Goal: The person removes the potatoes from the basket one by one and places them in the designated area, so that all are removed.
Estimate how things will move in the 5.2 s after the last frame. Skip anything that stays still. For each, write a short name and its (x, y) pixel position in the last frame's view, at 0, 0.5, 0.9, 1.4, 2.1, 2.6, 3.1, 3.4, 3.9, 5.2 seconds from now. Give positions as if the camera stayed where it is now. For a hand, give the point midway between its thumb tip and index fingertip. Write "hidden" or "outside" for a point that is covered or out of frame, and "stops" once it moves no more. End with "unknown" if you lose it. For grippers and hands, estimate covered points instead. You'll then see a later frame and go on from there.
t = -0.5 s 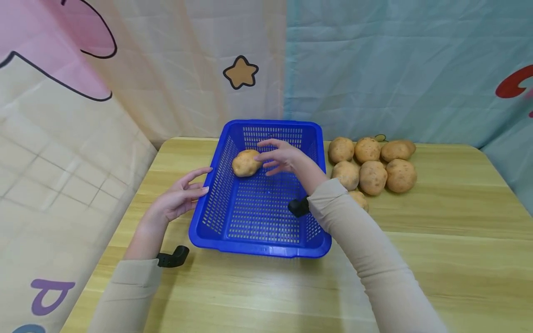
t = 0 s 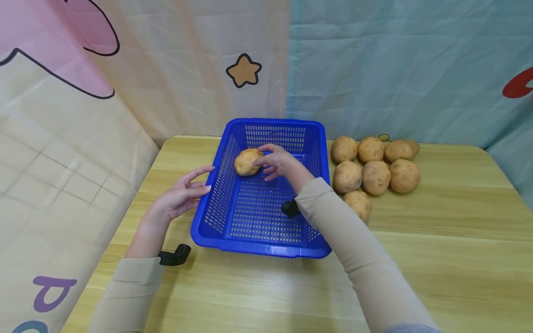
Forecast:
yellow potato: (248, 162) (248, 163) (248, 163) (247, 162) (242, 160) (243, 162) (247, 165) (252, 166) (261, 166) (306, 169)
right hand: (253, 157) (247, 156) (246, 155) (243, 154) (238, 153) (241, 155) (244, 156) (249, 158) (260, 157) (306, 161)

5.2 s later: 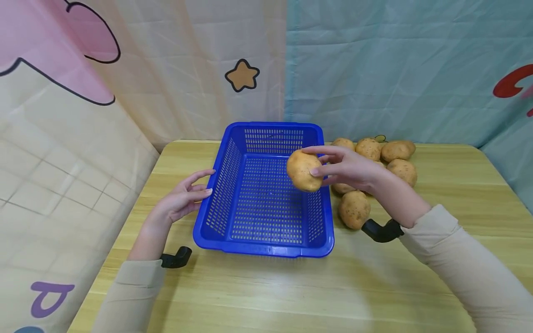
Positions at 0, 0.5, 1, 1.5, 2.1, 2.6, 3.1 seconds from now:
yellow potato: (305, 170) (323, 174) (344, 178) (367, 185) (386, 200) (389, 209) (387, 212)
right hand: (305, 162) (324, 166) (346, 171) (370, 178) (390, 191) (393, 203) (390, 205)

